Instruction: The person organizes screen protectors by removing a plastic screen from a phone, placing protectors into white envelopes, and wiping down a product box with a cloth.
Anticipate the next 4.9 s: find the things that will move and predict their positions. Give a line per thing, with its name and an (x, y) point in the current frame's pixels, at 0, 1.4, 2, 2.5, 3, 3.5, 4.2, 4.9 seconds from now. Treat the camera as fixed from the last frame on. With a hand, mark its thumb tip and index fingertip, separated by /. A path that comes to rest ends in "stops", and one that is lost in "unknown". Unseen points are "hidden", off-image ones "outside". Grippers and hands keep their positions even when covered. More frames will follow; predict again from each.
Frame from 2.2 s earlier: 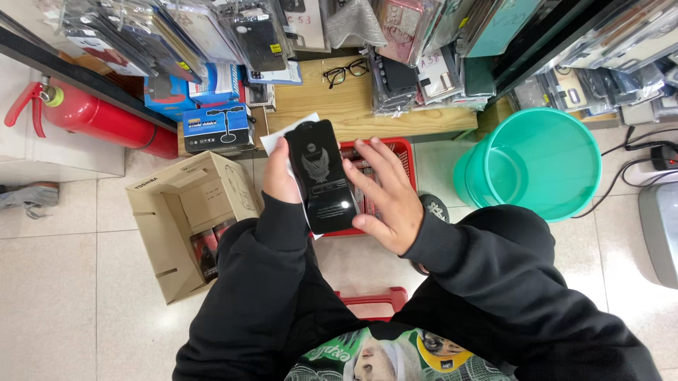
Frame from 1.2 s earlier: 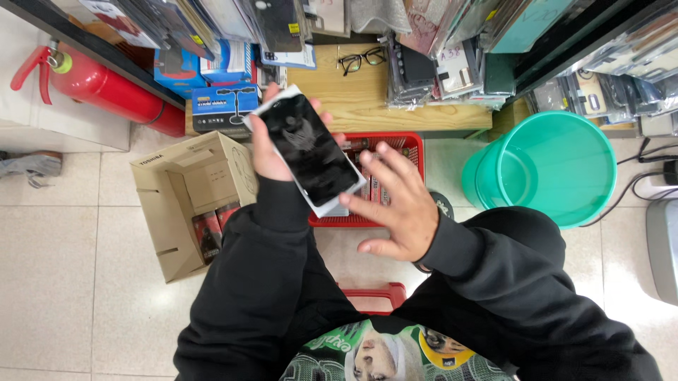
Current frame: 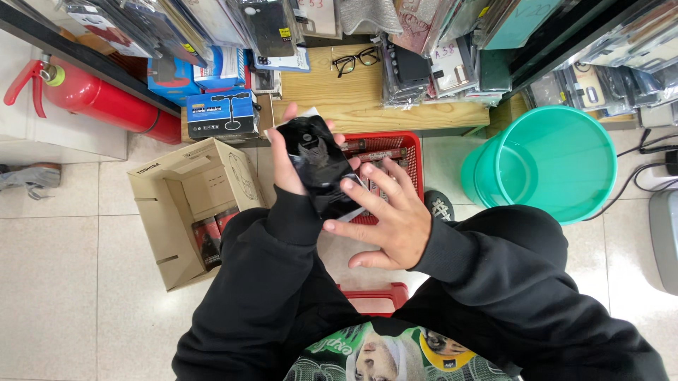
black glass screen protector: (320, 167) (390, 181) (430, 171) (431, 179) (424, 173) (438, 173) stops
white envelope marked 11-XR: (318, 165) (369, 178) (346, 175) (352, 179) (360, 172) (369, 159) (366, 175) (366, 175)
left hand: (271, 131)/(295, 107) (406, 220)/(373, 127) (343, 152)/(364, 140) (350, 155)/(363, 153) (359, 160)/(351, 166) (368, 160)/(361, 164) (364, 155)/(356, 166) (371, 155)/(359, 167)
right hand: (348, 271)/(325, 229) (393, 180)/(399, 122) (480, 120)/(433, 93) (481, 142)/(429, 110) (472, 132)/(427, 101) (491, 129)/(437, 99) stops

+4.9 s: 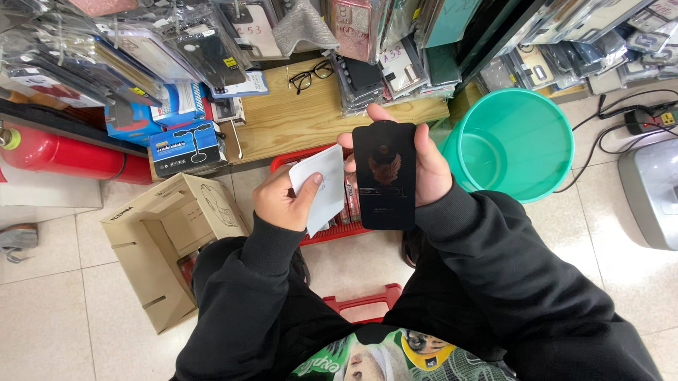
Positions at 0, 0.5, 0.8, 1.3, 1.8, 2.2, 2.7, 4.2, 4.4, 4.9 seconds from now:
black glass screen protector: (385, 176) (386, 173) (386, 171) (386, 171) (381, 163) (389, 129) (398, 108) hidden hidden hidden
white envelope marked 11-XR: (320, 188) (321, 179) (322, 176) (320, 176) (328, 176) (319, 170) (330, 150) (339, 186) (340, 188) (306, 176)
left hand: (320, 169)/(313, 182) (322, 173)/(313, 181) (323, 176)/(314, 185) (322, 178)/(310, 186) (334, 174)/(321, 179) (321, 163)/(323, 169) (326, 150)/(320, 156) (335, 168)/(329, 175) (336, 168)/(329, 175) (293, 140)/(292, 162)
right hand: (425, 126)/(368, 107) (424, 125)/(370, 107) (423, 123)/(372, 105) (424, 125)/(371, 107) (427, 119)/(399, 91) (446, 92)/(422, 72) (451, 76)/(439, 56) (341, 167)/(340, 143) (341, 170)/(341, 149) (313, 217)/(321, 231)

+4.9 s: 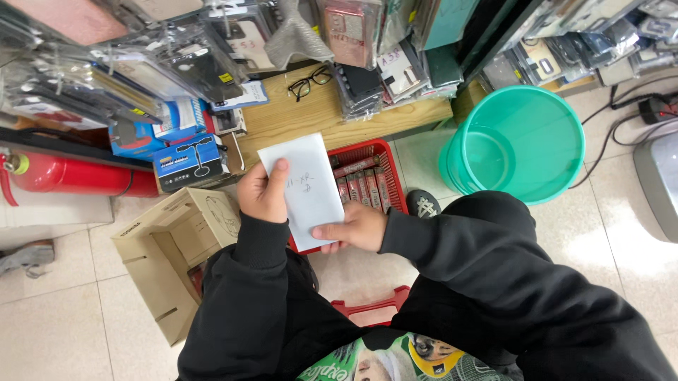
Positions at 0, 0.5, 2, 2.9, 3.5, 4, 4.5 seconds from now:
white envelope marked 11-XR: (304, 193) (310, 172) (330, 204) (307, 201) (338, 222) (298, 203) (346, 118)
left hand: (288, 157)/(289, 178) (292, 161)/(291, 185) (297, 168)/(307, 171) (274, 161)/(278, 162) (316, 177)/(325, 198) (226, 160)/(256, 157) (323, 186)/(317, 168)
right hand: (313, 234)/(322, 246) (313, 228)/(316, 236) (324, 189)/(331, 205) (317, 212)/(323, 213) (356, 153)/(365, 182) (313, 229)/(321, 238) (342, 151)/(342, 165)

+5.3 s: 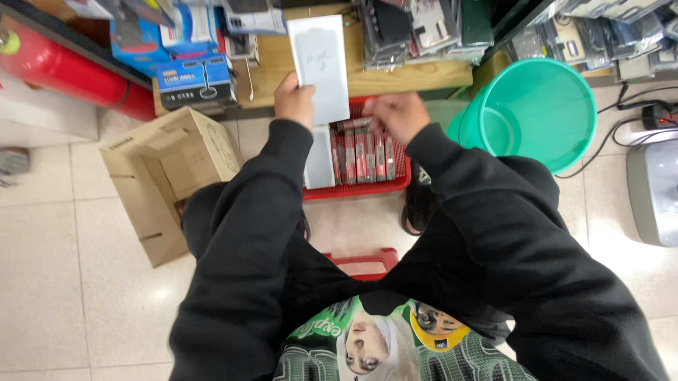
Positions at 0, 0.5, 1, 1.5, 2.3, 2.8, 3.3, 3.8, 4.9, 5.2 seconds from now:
white envelope marked 11-XR: (320, 70) (319, 156) (323, 145) (336, 146) (342, 151) (328, 138) (325, 151) (321, 153) (329, 80) (345, 69)
stack of white envelopes: (319, 159) (319, 159) (327, 121) (334, 129) (340, 137) (327, 126) (324, 142) (320, 145) outside outside
left hand: (318, 85)/(312, 71) (312, 171)/(307, 161) (323, 150)/(302, 140) (330, 158)/(305, 142) (340, 163)/(326, 150) (330, 150)/(310, 137) (326, 163)/(308, 143) (327, 160)/(313, 148) (320, 70)/(342, 40) (328, 66)/(323, 37)
right hand: (368, 105)/(366, 117) (349, 173)/(352, 179) (333, 157)/(336, 157) (338, 158)/(343, 159) (341, 161)/(348, 159) (332, 152)/(337, 145) (332, 161)/(336, 146) (334, 161)/(334, 153) (336, 118)/(333, 122) (346, 104)/(341, 114)

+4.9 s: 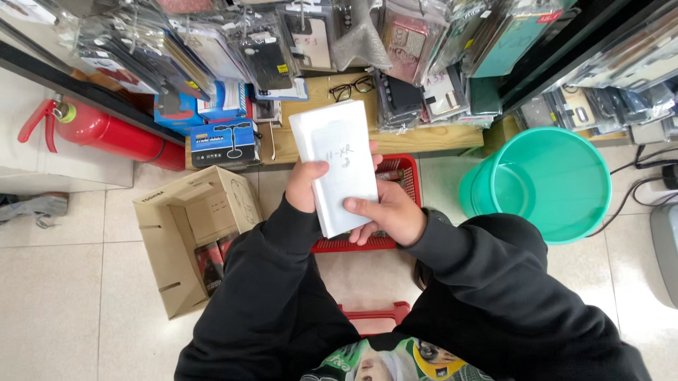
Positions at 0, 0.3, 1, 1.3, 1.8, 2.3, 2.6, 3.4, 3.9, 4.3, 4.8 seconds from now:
white envelope marked 11-XR: (341, 167) (356, 156) (367, 157) (373, 152) (381, 145) (387, 146) (392, 143) (404, 133) (413, 130) (418, 129) (422, 126)
stack of white envelopes: (334, 169) (344, 158) (344, 158) (346, 150) (347, 145) (350, 144) (351, 140) (354, 131) (359, 125) (358, 122) (361, 117)
left hand: (332, 165)/(354, 131) (340, 156)/(337, 124) (339, 152)/(328, 118) (350, 148)/(327, 118) (339, 147)/(322, 115) (322, 143)/(314, 120) (329, 139)/(308, 114) (316, 149)/(303, 126) (316, 147)/(307, 121) (317, 143)/(304, 113) (316, 143)/(302, 116)
right hand: (347, 203)/(344, 201) (357, 189)/(352, 194) (361, 186)/(352, 196) (364, 184)/(354, 194) (372, 179)/(363, 195) (374, 175)/(362, 189) (380, 174)/(366, 185) (391, 163)/(375, 173) (399, 160)/(382, 170) (402, 159)/(384, 166) (406, 153)/(388, 161)

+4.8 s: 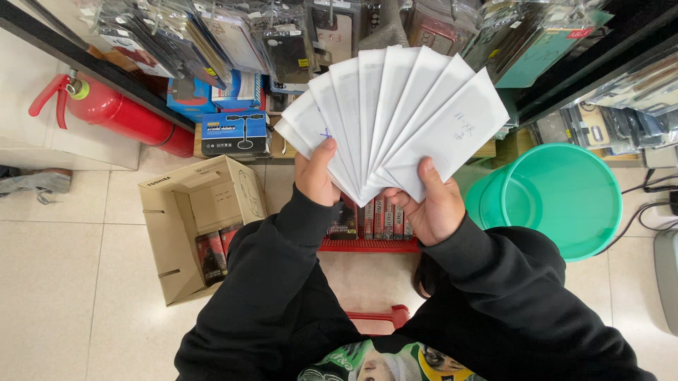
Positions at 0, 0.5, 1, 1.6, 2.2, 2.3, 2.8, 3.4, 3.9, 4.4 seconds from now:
white envelope marked 11-XR: (447, 134) (452, 131) (450, 135) (463, 127) (486, 120) (479, 121) (378, 169) (368, 177) (371, 158) (361, 153)
stack of white envelopes: (385, 120) (388, 114) (387, 115) (398, 105) (419, 99) (416, 105) (371, 155) (367, 169) (369, 153) (358, 151)
left hand: (337, 143)/(324, 114) (336, 152)/(324, 113) (336, 145)/(327, 117) (339, 153)/(336, 129) (330, 143)/(339, 117) (322, 142)/(336, 117) (377, 156)/(360, 132) (365, 179)/(372, 159) (391, 178)/(344, 124) (393, 170)/(340, 132)
right hand: (428, 160)/(408, 166) (435, 157)/(414, 162) (435, 156)/(411, 162) (449, 145)/(425, 154) (449, 150)/(430, 151) (437, 160)/(422, 164) (384, 186)/(416, 137) (370, 209)/(371, 197) (379, 184)/(379, 180) (369, 184)/(378, 180)

